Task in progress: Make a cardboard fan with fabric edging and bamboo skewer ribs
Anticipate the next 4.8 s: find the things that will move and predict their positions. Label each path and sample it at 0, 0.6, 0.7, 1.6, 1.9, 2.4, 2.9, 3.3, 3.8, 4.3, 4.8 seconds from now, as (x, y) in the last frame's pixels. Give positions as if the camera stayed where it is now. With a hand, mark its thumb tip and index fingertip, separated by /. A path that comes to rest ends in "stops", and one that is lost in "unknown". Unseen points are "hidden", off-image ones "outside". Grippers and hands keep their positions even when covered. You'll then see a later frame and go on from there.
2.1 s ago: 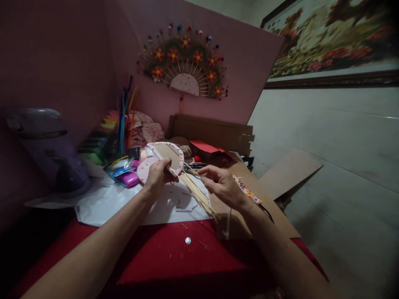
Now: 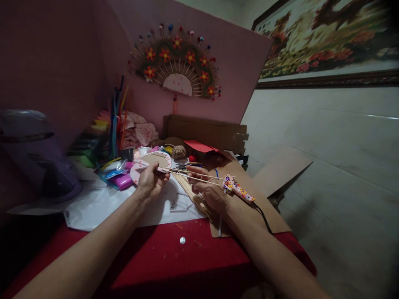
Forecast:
cardboard semicircle with pink fabric edging: (156, 161) (163, 165) stops
bamboo skewer: (198, 174) (205, 179) stops
bamboo skewer: (195, 178) (204, 186) stops
left hand: (160, 164)/(160, 165) (167, 168)/(167, 170) (167, 167)/(168, 169) (171, 167)/(171, 170) (173, 170)/(173, 172) (175, 174)/(174, 174) (176, 175)/(174, 174) (176, 176)/(174, 174) (177, 176)/(174, 174) (176, 175)/(174, 173) (173, 168)/(173, 169)
right hand: (191, 183)/(186, 169) (192, 179)/(186, 174) (193, 178)/(186, 176) (194, 176)/(189, 176) stops

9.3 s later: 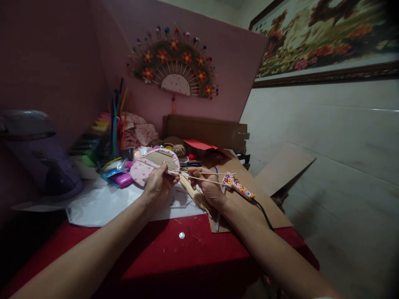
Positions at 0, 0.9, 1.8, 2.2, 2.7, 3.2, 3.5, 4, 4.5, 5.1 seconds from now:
cardboard semicircle with pink fabric edging: (162, 159) (161, 157) (153, 153) (152, 155) (164, 164) (168, 165) (168, 167) (168, 167) (170, 169) (187, 164)
bamboo skewer: (204, 174) (204, 170) (200, 161) (200, 153) (214, 160) (216, 161) (217, 158) (217, 159) (217, 159) (226, 156)
bamboo skewer: (204, 179) (203, 179) (198, 169) (198, 161) (213, 168) (216, 169) (217, 167) (216, 168) (217, 166) (228, 163)
left hand: (167, 163)/(171, 165) (167, 162)/(171, 165) (164, 156)/(167, 160) (167, 158)/(168, 160) (179, 165)/(182, 170) (181, 166)/(186, 173) (181, 167)/(185, 174) (180, 167)/(185, 173) (184, 169)/(189, 177) (176, 163)/(180, 167)
right hand: (193, 172)/(189, 172) (190, 174)/(189, 167) (225, 156)/(212, 158) (214, 164)/(213, 166) (185, 179)/(181, 174) (188, 176)/(185, 176) (189, 176)/(187, 178) (187, 178)/(185, 176) (186, 176)/(186, 178) (201, 170)/(202, 174)

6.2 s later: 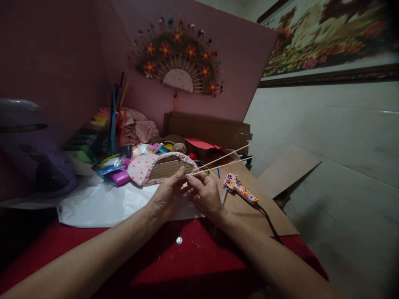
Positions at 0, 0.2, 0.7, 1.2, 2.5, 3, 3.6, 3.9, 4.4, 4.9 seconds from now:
cardboard semicircle with pink fabric edging: (170, 167) (167, 165) (163, 165) (164, 165) (162, 162) (157, 159) (160, 159) (160, 161) stops
bamboo skewer: (222, 157) (219, 163) (216, 160) (216, 164) (215, 167) (208, 160) (210, 163) (210, 165) stops
bamboo skewer: (222, 165) (219, 170) (216, 167) (218, 174) (214, 176) (207, 169) (210, 173) stops
left hand: (184, 167)/(190, 173) (183, 167)/(184, 171) (181, 170)/(178, 168) (182, 173)/(179, 170) (181, 172)/(179, 169) (174, 168)/(171, 165) (174, 170)/(169, 164) (175, 171)/(169, 164) stops
right hand: (190, 176)/(189, 177) (191, 175)/(191, 178) (191, 179)/(191, 176) (189, 177)/(188, 175) (187, 178)/(185, 175) (190, 177)/(189, 174) (202, 173)/(205, 160) (201, 173)/(202, 163) (200, 174)/(200, 166) (199, 175)/(200, 167)

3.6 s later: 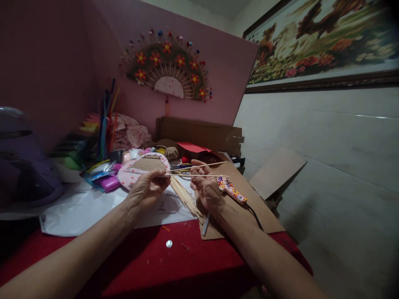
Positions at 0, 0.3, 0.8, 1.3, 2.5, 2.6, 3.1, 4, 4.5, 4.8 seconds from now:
cardboard semicircle with pink fabric edging: (150, 164) (150, 166) (152, 167) (152, 168) (170, 170) (171, 170) (173, 170) (175, 171) (177, 169) (183, 164)
bamboo skewer: (199, 166) (199, 168) (201, 169) (201, 169) (218, 206) (219, 210) (217, 215) (219, 209) (219, 212) (219, 212)
bamboo skewer: (199, 175) (200, 177) (200, 178) (200, 178) (212, 216) (212, 219) (210, 224) (214, 220) stops
left hand: (164, 174)/(159, 168) (165, 175)/(159, 169) (166, 177)/(160, 170) (167, 177)/(160, 171) (182, 186)/(183, 176) (183, 186)/(185, 178) (175, 174)/(178, 174) (182, 186)/(184, 179) (172, 172)/(178, 174) (160, 172)/(161, 173)
right hand: (191, 176)/(194, 163) (190, 176)/(191, 166) (189, 177)/(189, 169) (188, 178)/(189, 170) (189, 172)/(186, 177) (188, 172)/(187, 179) (188, 173)/(189, 179) (187, 173)/(189, 181) (189, 173)/(190, 180) (194, 169)/(197, 176)

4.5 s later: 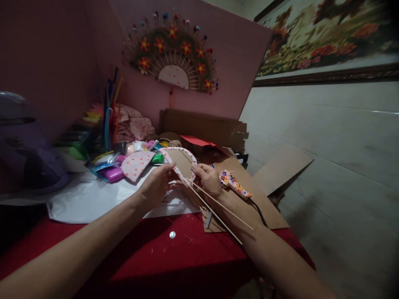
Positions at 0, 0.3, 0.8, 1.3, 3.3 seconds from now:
cardboard semicircle with pink fabric edging: (181, 162) (187, 157) (188, 158) (188, 157) (201, 151)
bamboo skewer: (223, 206) (223, 206) (223, 207) (224, 208) (232, 205)
bamboo skewer: (216, 215) (216, 215) (216, 216) (216, 215) (224, 211)
left hand: (176, 165)/(182, 167) (164, 165)/(164, 165) (178, 166)/(175, 168) (179, 169)/(180, 168) unknown
right hand: (193, 166)/(194, 173) (198, 162)/(201, 170) (198, 162)/(200, 169) (199, 161)/(201, 169) (211, 158)/(212, 166)

